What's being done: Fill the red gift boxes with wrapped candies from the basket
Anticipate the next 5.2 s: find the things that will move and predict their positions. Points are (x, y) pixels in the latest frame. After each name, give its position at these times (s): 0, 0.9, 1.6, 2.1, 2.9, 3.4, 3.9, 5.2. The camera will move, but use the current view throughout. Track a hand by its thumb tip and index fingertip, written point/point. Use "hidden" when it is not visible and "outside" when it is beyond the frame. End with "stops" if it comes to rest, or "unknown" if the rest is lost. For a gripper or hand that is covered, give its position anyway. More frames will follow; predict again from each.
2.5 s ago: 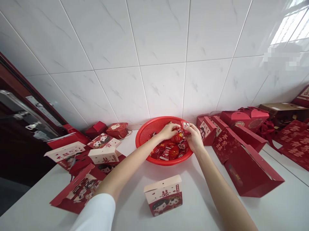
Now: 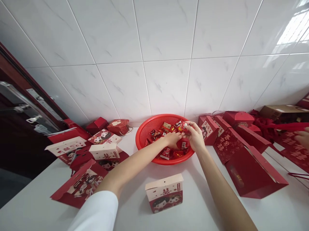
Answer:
cream and red gift box with cartoon couple: (165, 194) (165, 194) (165, 194) (165, 194) (165, 194) (165, 194) (165, 194) (169, 178)
handful of red and white wrapped candies: (184, 128) (186, 128) (187, 127) (188, 128) (184, 129) (174, 131) (187, 137) (169, 160)
left hand: (178, 150)/(184, 139) (177, 147)/(185, 143) (173, 139)/(177, 141) (172, 136)/(173, 138) (174, 134)/(176, 130) (163, 134)/(159, 121) (156, 198)/(160, 197) (164, 176)/(170, 159)
right hand: (185, 125)/(186, 123) (185, 126)/(187, 119) (183, 127)/(186, 125) (184, 129)/(187, 126) (184, 126)/(185, 126) (174, 137)/(175, 139) (187, 144)/(190, 148) (182, 166)/(182, 173)

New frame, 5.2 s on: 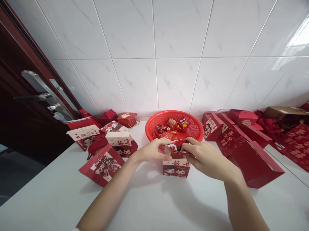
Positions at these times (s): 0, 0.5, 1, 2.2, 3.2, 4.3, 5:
left hand: (173, 160)/(178, 147) (173, 160)/(178, 144) (173, 160)/(177, 143) (176, 161)/(177, 154) (177, 163)/(181, 146) (178, 164)/(181, 145) (170, 144)/(170, 129)
right hand: (189, 152)/(189, 159) (186, 155)/(186, 161) (186, 151)/(185, 157) (190, 147)/(186, 151) (185, 150)/(187, 158) (181, 152)/(180, 156) (183, 146)/(181, 140)

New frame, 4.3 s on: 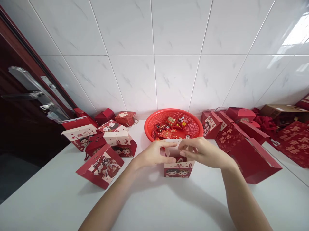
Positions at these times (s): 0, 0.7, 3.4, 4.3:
cream and red gift box with cartoon couple: (178, 164) (176, 158) (266, 135) (266, 135)
red gift box with wedding illustration panel: (102, 167) (102, 167) (102, 167) (114, 168)
left hand: (179, 162)/(182, 144) (170, 143)/(170, 128) (142, 168)/(147, 168) (114, 163)/(115, 150)
right hand: (181, 151)/(181, 155) (184, 144)/(182, 139) (290, 118)/(286, 121) (191, 139)/(189, 143)

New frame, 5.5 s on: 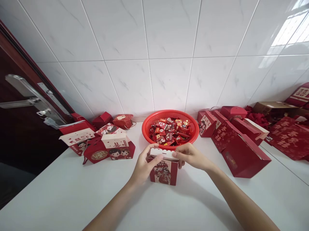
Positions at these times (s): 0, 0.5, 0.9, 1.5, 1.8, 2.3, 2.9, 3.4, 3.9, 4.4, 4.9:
red gift box with wedding illustration panel: (164, 169) (163, 175) (169, 161) (170, 168) stops
left hand: (163, 153)/(159, 147) (164, 186)/(161, 163) (167, 157)/(169, 154) (167, 148)/(170, 148) (171, 143)/(173, 138) (167, 137)/(169, 125) (164, 127)/(160, 115) (168, 126)/(168, 129) (165, 121)/(167, 122) (167, 126)/(171, 126) (171, 127)/(174, 126)
right hand: (170, 155)/(181, 161) (172, 161)/(179, 172) (176, 144)/(182, 154) (182, 124)/(182, 124) (177, 137)/(178, 132) (181, 125)/(180, 126) (180, 122)/(186, 126) (184, 117)/(187, 121) (183, 115)/(182, 118) (186, 117)/(188, 117) (186, 119)/(189, 119)

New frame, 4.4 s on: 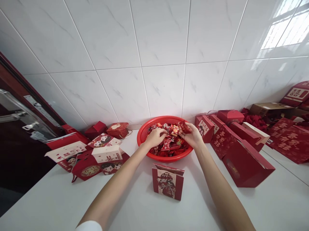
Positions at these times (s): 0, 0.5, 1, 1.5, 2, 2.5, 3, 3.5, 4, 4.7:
left hand: (164, 134)/(168, 134) (168, 135)/(171, 133) (165, 124)/(165, 128) (172, 137)/(176, 138) (171, 137)/(172, 135) (165, 129)/(171, 130) (162, 132)/(166, 136) (172, 134)/(176, 132) (174, 133)/(177, 132) (174, 134)/(165, 134)
right hand: (183, 124)/(184, 124) (182, 127)/(186, 126) (182, 125)/(185, 125) (185, 125)/(187, 125) (185, 126)/(187, 125) (185, 126)/(187, 126) (184, 127)/(186, 125) (187, 125)/(190, 126) stops

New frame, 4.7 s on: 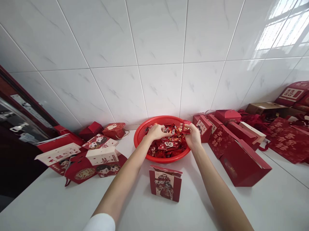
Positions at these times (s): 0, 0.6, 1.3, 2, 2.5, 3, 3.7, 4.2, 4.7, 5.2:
left hand: (172, 134)/(162, 134) (180, 140)/(177, 142) (168, 149)/(171, 148) (172, 131)/(169, 133) (171, 132)/(172, 129) (174, 128)/(173, 124) (175, 153)/(177, 147) (164, 137)/(166, 132) (169, 149)/(178, 149) (169, 138)/(172, 137)
right hand: (185, 125)/(188, 126) (185, 126)/(188, 126) (185, 125)/(188, 126) (183, 127)/(185, 126) (182, 127)/(181, 125) (179, 127)/(181, 127) (181, 125)/(185, 125) (181, 126)/(183, 124) stops

